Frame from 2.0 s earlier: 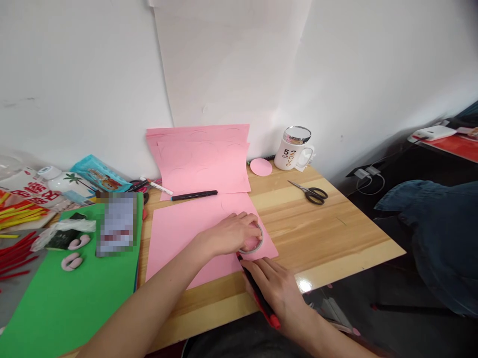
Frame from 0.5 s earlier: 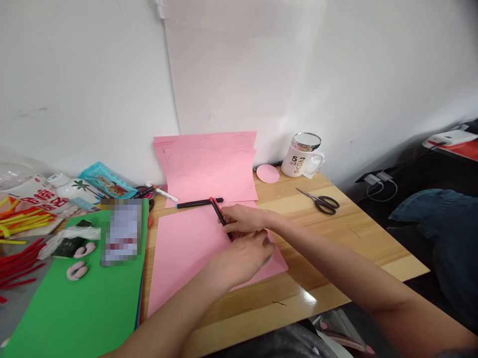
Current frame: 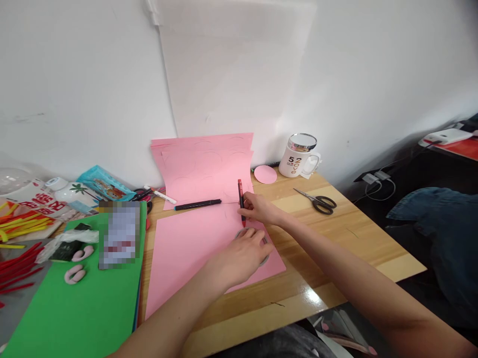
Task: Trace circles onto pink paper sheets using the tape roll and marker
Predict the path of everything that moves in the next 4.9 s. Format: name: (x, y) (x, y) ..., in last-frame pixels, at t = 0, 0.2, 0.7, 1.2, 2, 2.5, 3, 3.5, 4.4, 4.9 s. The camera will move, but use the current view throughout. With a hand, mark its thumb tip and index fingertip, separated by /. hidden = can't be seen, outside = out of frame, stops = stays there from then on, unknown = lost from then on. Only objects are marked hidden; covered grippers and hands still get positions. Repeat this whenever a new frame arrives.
black marker with red ends: (242, 203) (253, 203) (274, 196) (266, 217) (287, 212) (262, 221) (257, 227) (269, 208) (266, 217) (265, 218)
thin white tape roll: (253, 248) (253, 247) (253, 249) (247, 250) (247, 246) (244, 253) stops
pink paper sheet: (210, 253) (210, 253) (210, 253) (210, 253) (238, 241) stops
left hand: (254, 253)/(259, 262) (256, 252)/(260, 263) (255, 253)/(260, 267) (241, 272)/(239, 269) (248, 269)/(244, 265) (241, 275)/(237, 268) (244, 282)/(237, 272) stops
right hand: (241, 212)/(247, 207) (251, 211)/(257, 208) (258, 199)/(262, 202) (263, 219)/(260, 224) (282, 213)/(277, 216) (254, 225)/(260, 224) (244, 238)/(253, 230) (265, 196)/(258, 219) (250, 219)/(264, 229) (250, 220)/(264, 229)

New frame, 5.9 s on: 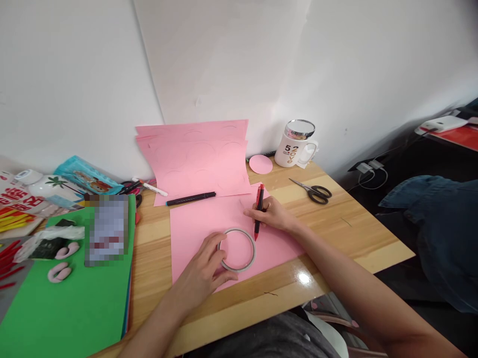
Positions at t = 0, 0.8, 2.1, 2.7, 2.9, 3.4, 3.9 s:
black marker with red ends: (258, 211) (258, 212) (250, 201) (246, 203) (245, 203) (242, 206) (267, 215)
left hand: (236, 274)/(227, 267) (236, 276)/(227, 266) (237, 267)/(251, 263) (230, 265)/(248, 265) (230, 264)/(248, 267) (234, 267)/(249, 268) (240, 264)/(243, 273)
right hand: (242, 213)/(258, 223) (246, 229)/(240, 218) (244, 205)/(244, 208) (242, 208)/(244, 202) (240, 209)/(244, 200) (239, 213)/(243, 202) (259, 222)/(268, 210)

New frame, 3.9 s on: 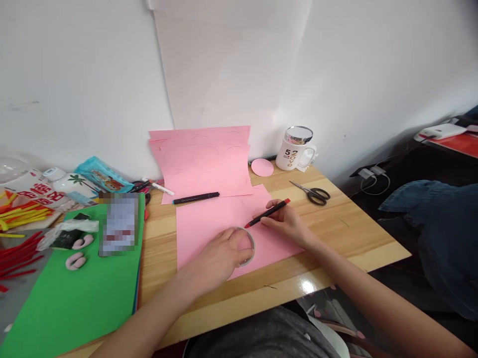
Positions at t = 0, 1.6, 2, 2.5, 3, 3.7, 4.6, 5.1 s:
black marker with red ends: (267, 213) (387, 316) (294, 275) (286, 277) (272, 312) (258, 305) (276, 314) (243, 309)
right hand: (260, 218)/(268, 209) (348, 326)/(318, 322) (279, 269)/(274, 258) (274, 269)/(269, 261) (264, 299)/(253, 290) (255, 297)/(236, 291) (266, 306)/(253, 298) (244, 300)/(227, 284)

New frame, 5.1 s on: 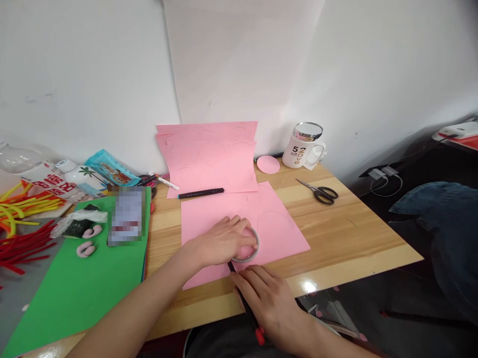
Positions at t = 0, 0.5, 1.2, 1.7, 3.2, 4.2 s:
black marker with red ends: (246, 302) (284, 288) (209, 215) (206, 222) (271, 202) (269, 196)
thin white tape roll: (243, 243) (243, 243) (239, 244) (240, 244) (242, 242) (219, 252)
pink paper sheet: (240, 228) (240, 228) (240, 228) (240, 228) (240, 228) (249, 233)
left hand: (250, 248)/(248, 254) (247, 247)/(246, 256) (236, 255)/(252, 248) (235, 255)/(250, 250) (239, 252)/(249, 260) (207, 272)/(208, 273)
right hand: (247, 293)/(230, 277) (269, 286)/(259, 279) (209, 221)/(200, 216) (206, 230)/(206, 227) (264, 199)/(268, 199) (264, 192)/(267, 195)

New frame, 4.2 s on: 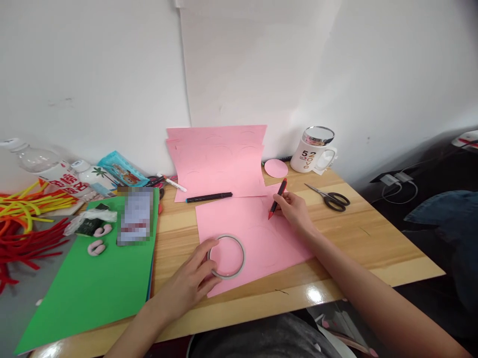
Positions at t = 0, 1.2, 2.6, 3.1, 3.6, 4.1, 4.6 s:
black marker with red ends: (277, 200) (245, 225) (243, 214) (224, 217) (227, 215) (255, 222) (270, 241)
left hand: (214, 276)/(215, 277) (215, 280)/(209, 243) (215, 277)/(241, 265) (216, 276)/(241, 267) (220, 277)/(239, 267) (227, 277)/(239, 269) (234, 278)/(237, 273)
right hand: (272, 196)/(276, 199) (241, 222)/(245, 226) (236, 212)/(244, 212) (218, 218)/(224, 209) (222, 219)/(226, 210) (248, 224)/(255, 215) (262, 238)/(261, 243)

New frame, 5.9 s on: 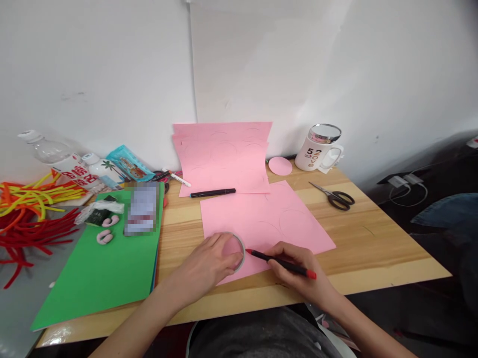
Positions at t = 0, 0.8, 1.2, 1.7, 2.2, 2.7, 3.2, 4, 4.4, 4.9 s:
black marker with red ends: (281, 264) (262, 309) (257, 306) (273, 292) (286, 274) (247, 319) (240, 320) (214, 213) (192, 241) (199, 218)
left hand: (235, 267)/(237, 268) (236, 265)/(231, 277) (237, 264)/(232, 275) (232, 265)/(235, 273) (231, 264)/(231, 272) (226, 261)/(234, 263) (226, 262)/(230, 263) (221, 272)/(242, 263) (219, 275)/(238, 259) (220, 279)/(238, 258)
right hand: (269, 261)/(266, 263) (258, 314)/(242, 306) (255, 309)/(234, 303) (268, 301)/(252, 295) (280, 280)/(269, 275) (239, 311)/(230, 303) (235, 316)/(223, 305) (211, 214)/(209, 206) (191, 249)/(189, 244) (198, 222)/(197, 220)

